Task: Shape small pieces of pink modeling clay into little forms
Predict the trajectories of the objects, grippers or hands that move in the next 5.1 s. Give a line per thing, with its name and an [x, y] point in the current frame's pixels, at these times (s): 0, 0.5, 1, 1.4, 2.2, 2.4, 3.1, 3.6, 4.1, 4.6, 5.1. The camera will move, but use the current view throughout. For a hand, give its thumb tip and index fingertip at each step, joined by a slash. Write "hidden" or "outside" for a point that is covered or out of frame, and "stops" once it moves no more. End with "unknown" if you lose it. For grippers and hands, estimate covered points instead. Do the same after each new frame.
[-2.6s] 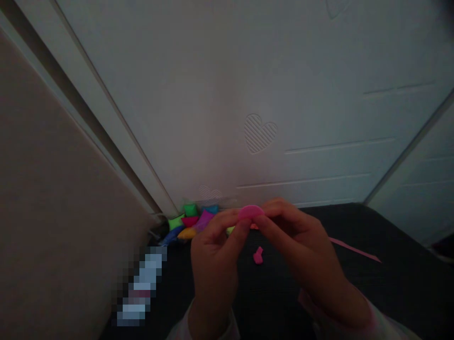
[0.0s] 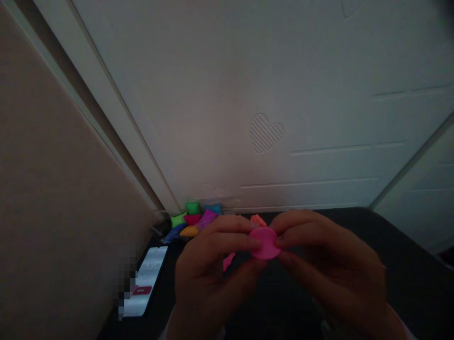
small piece of pink modeling clay: [265, 243] [266, 246] [266, 247] [268, 252] [270, 255] [271, 255] [266, 246] [266, 232] [261, 228] [263, 230] [266, 232]
left hand: [263, 258]/[269, 248] [262, 260]/[258, 231] [265, 260]/[257, 233] [267, 268]/[263, 246] [274, 269]/[271, 248] [274, 269]/[274, 249] [260, 256]/[268, 244] [259, 238]/[262, 230] [259, 232]/[257, 222] [257, 234]/[259, 230] [253, 236]/[258, 231]
right hand: [274, 254]/[273, 251] [271, 264]/[280, 248] [272, 263]/[277, 233] [270, 276]/[266, 240] [271, 265]/[272, 254] [271, 263]/[272, 255] [267, 253]/[263, 244] [266, 237]/[268, 233] [261, 232]/[257, 230] [266, 236]/[263, 234] [269, 237]/[268, 232]

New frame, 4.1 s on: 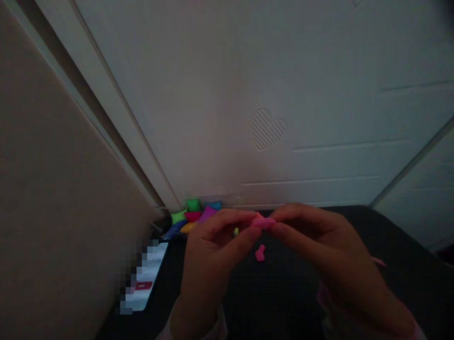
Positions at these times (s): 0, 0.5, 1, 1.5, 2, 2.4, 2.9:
small piece of pink modeling clay: [264, 223] [266, 225] [269, 227] [274, 243] [265, 228] [269, 227] [262, 219]
left hand: [262, 227]/[260, 217] [260, 230]/[263, 225] [256, 231]/[261, 226] [269, 248]/[266, 246] [260, 235]/[259, 226] [262, 233]/[270, 226] [253, 224]/[257, 218]
right hand: [264, 228]/[259, 225] [269, 232]/[267, 229] [273, 232]/[272, 227] [273, 248]/[273, 249] [264, 235]/[263, 234] [269, 234]/[267, 226] [265, 224]/[261, 221]

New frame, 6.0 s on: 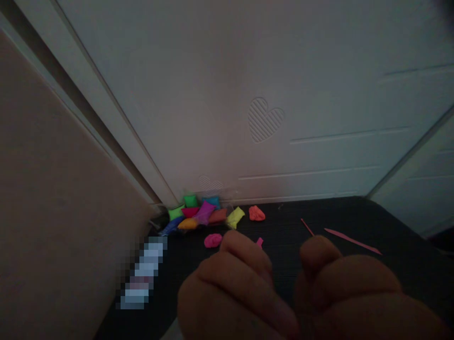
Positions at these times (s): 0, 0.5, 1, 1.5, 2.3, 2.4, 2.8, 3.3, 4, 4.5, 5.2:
small piece of pink modeling clay: hidden hidden [295, 282] [264, 213] [260, 218] [262, 221] [262, 219] [264, 216] [256, 218] [260, 227] [260, 217]

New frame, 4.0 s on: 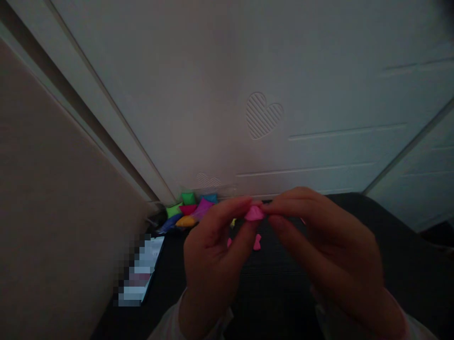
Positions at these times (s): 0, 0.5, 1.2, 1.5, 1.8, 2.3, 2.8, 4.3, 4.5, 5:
small piece of pink modeling clay: [255, 213] [258, 222] [259, 212] [257, 212] [258, 222] [259, 222] [260, 223] [262, 218] [257, 214] [260, 217]
left hand: [255, 220]/[255, 201] [252, 228]/[261, 210] [249, 211]/[257, 206] [254, 210]/[255, 203] [261, 216]/[254, 208] [262, 217]/[258, 212] [263, 218]/[256, 210] [258, 214]/[257, 203] [257, 210]/[257, 205] [261, 215]/[259, 208]
right hand: [269, 223]/[257, 214] [273, 236]/[263, 224] [263, 213]/[257, 215] [260, 213]/[252, 211] [264, 224]/[255, 217] [267, 227]/[257, 223] [265, 229]/[254, 219] [269, 218]/[261, 212] [264, 217]/[259, 218] [268, 217]/[262, 219]

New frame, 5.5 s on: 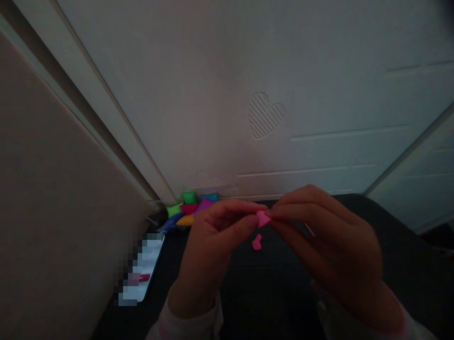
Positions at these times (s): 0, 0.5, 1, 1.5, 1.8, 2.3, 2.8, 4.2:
left hand: [262, 218]/[260, 209] [264, 219]/[257, 211] [262, 224]/[246, 201] [262, 227]/[246, 204] [259, 227]/[244, 205] [257, 219]/[255, 207] [267, 229]/[258, 210] [263, 216]/[261, 206]

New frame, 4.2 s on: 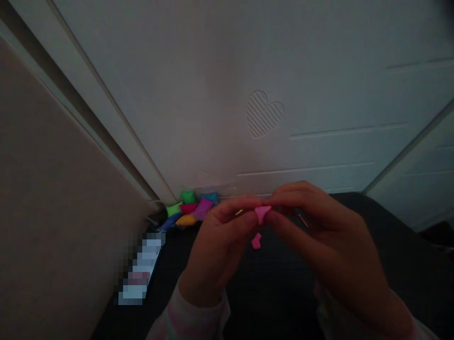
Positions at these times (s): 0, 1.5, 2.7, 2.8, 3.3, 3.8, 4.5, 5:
small piece of pink modeling clay: [262, 213] [264, 207] [263, 201] [263, 200] [260, 201] [258, 201] stops
left hand: [262, 213]/[260, 203] [263, 219]/[261, 200] [253, 215]/[259, 200] [255, 214]/[261, 200] [251, 214]/[256, 200] [250, 214]/[252, 200] [250, 209]/[254, 202] [252, 208]/[254, 202]
right hand: [264, 215]/[262, 210] [270, 212]/[265, 215] [267, 206]/[264, 200] [267, 206]/[263, 202] [266, 205]/[261, 201] [267, 207]/[262, 199] [262, 206]/[259, 196] [261, 210]/[258, 209]

